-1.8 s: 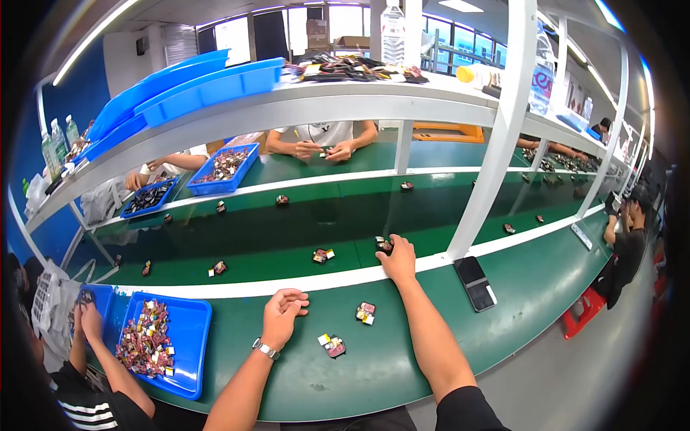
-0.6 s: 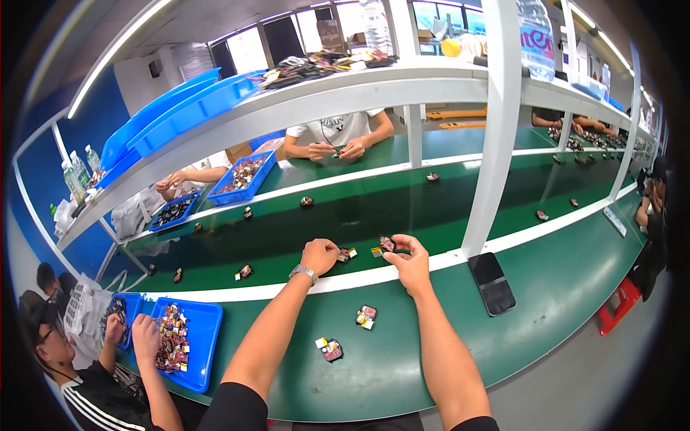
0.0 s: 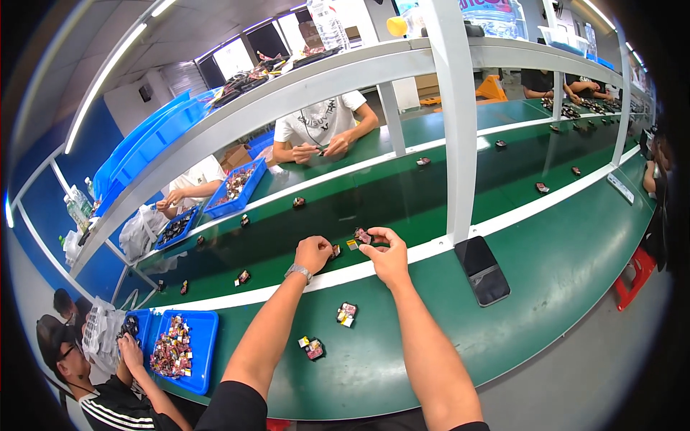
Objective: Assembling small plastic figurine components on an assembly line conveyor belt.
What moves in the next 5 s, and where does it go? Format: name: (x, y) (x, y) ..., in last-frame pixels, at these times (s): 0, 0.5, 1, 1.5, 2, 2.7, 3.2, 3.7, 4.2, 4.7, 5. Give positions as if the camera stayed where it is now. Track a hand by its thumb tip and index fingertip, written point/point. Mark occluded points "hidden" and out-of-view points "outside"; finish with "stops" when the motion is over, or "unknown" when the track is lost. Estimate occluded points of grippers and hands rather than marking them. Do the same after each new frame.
small black and pink plastic figurine: (362, 236) (362, 237) (367, 234) (321, 274) (293, 308) (292, 313) (292, 309) (294, 310) (292, 307) (289, 308) (286, 305)
left hand: (330, 248)/(327, 248) (337, 247)/(336, 247) (340, 241)/(341, 241) (289, 306)/(294, 303) (274, 296)/(293, 302) (289, 310)/(294, 293) (291, 311)/(291, 297) (291, 315)/(296, 302) (286, 311)/(290, 301) stops
right hand: (362, 247)/(368, 234) (362, 247)/(367, 234) (365, 245)/(371, 232) (323, 284)/(326, 265) (303, 315)/(291, 290) (298, 318)/(293, 311) (296, 317)/(290, 311) (294, 317)/(292, 313) (291, 315)/(287, 310) stops

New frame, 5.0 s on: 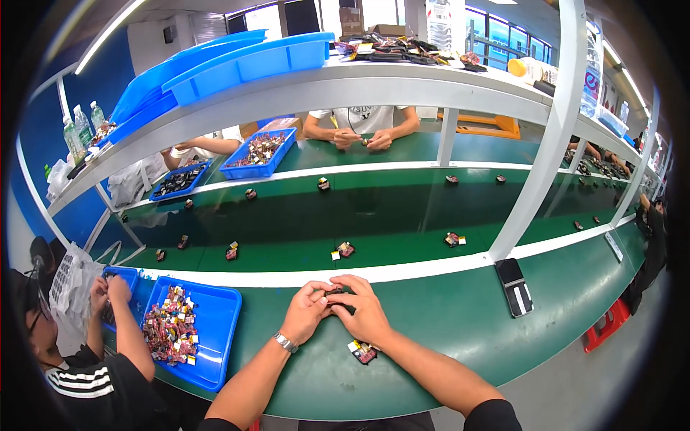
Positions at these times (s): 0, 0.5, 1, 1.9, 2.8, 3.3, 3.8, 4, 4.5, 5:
small black and pink plastic figurine: (334, 296) (332, 300) (326, 303) (327, 302) (337, 301) (331, 300) (357, 282) (429, 250) (435, 258) (435, 258)
small black and pink plastic figurine: (345, 250) (345, 250) (345, 250) (345, 250) (345, 250) (345, 250) (345, 250) (345, 250) (402, 251) (330, 323)
left hand: (328, 299)/(330, 290) (329, 298)/(331, 289) (328, 298)/(332, 289) (329, 297)/(332, 290) (331, 301)/(332, 289) (331, 297)/(337, 287) (327, 297)/(332, 287) (331, 296)/(336, 288) (332, 297)/(338, 289) (335, 297)/(348, 292)
right hand: (338, 306)/(332, 299) (341, 304)/(337, 298) (339, 303)/(337, 296) (339, 302)/(337, 296) (342, 295)/(342, 288) (349, 291)/(350, 283) (368, 270)/(371, 265) (437, 240)/(442, 240) (408, 253)/(417, 235) (358, 312)/(342, 291)

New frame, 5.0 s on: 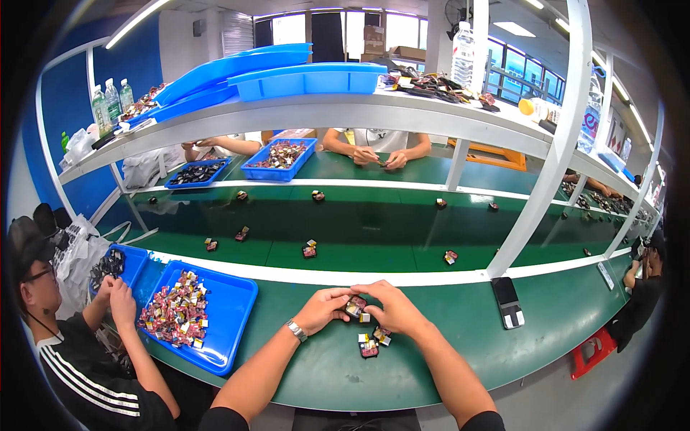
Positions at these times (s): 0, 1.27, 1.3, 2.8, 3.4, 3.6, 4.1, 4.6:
small black and pink plastic figurine: (357, 306) (365, 294) stops
right hand: (367, 310)/(355, 289) (362, 308)/(360, 301) (362, 308)/(361, 302) (357, 309)/(356, 305) (354, 309)/(352, 301) stops

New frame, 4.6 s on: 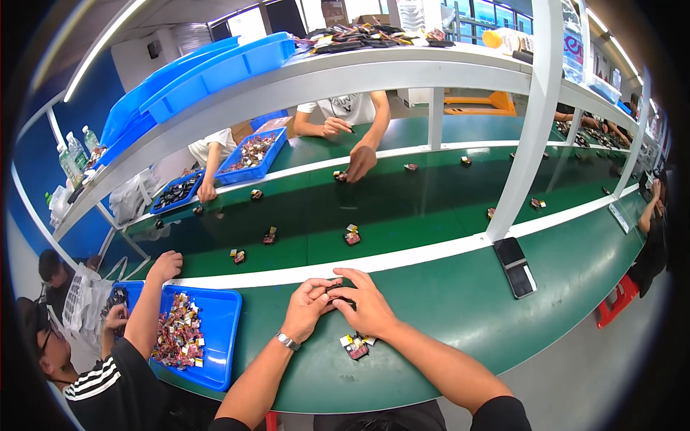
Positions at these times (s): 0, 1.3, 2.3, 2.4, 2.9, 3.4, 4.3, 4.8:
small black and pink plastic figurine: (335, 293) (316, 303) (355, 262) (393, 239) (432, 238) stops
small black and pink plastic figurine: (353, 236) (353, 236) (353, 236) (353, 236) (370, 236) (287, 318) (302, 311) (312, 306)
left hand: (328, 295)/(329, 283) (331, 292)/(333, 284) (329, 292)/(330, 278) (331, 294)/(333, 282) (334, 291)/(338, 283) stops
right hand: (338, 303)/(332, 292) (340, 296)/(337, 289) (391, 241)/(390, 238) (420, 222)/(424, 221) (392, 240)/(404, 222) (346, 305)/(334, 282) (347, 299)/(346, 295) (343, 301)/(342, 295)

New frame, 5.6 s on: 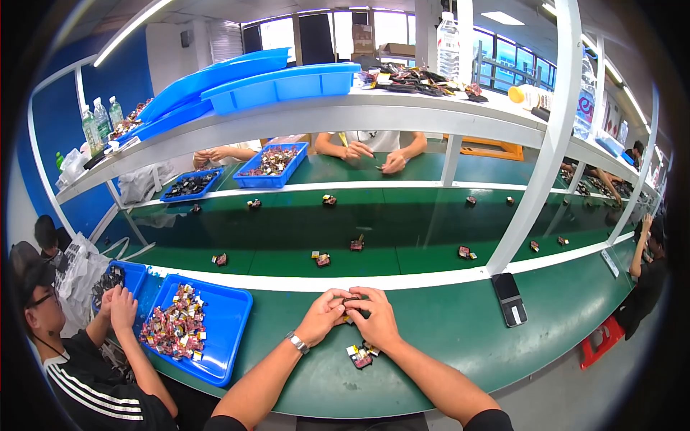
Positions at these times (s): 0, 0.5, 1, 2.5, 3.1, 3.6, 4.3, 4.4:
small black and pink plastic figurine: (350, 304) (356, 305) (364, 300) (346, 300) (346, 303) (351, 294) (438, 254) (438, 254)
small black and pink plastic figurine: (357, 245) (357, 245) (357, 245) (357, 245) (357, 245) (357, 245) (408, 240) (404, 238)
right hand: (350, 312)/(347, 304) (355, 313)/(351, 303) (355, 312)/(353, 303) (353, 309)/(352, 303) (352, 307)/(350, 299) (362, 290)/(363, 283) (406, 247)/(424, 236) (403, 250)/(419, 235)

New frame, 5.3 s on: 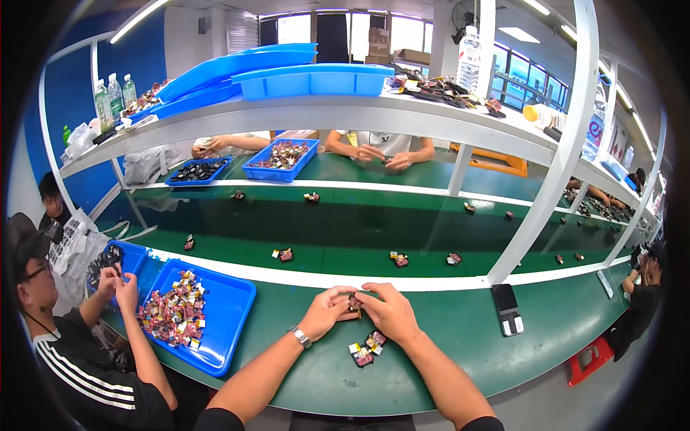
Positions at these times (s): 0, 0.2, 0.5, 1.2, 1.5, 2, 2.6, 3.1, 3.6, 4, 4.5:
right hand: (365, 306)/(361, 295) (364, 309)/(357, 299) (362, 313)/(359, 303) (361, 313)/(360, 310) (359, 315)/(358, 310) (356, 312)/(355, 306) (353, 312)/(349, 304) (353, 311)/(349, 303) (353, 312)/(348, 303) (355, 309)/(353, 301) (359, 306)/(355, 300)

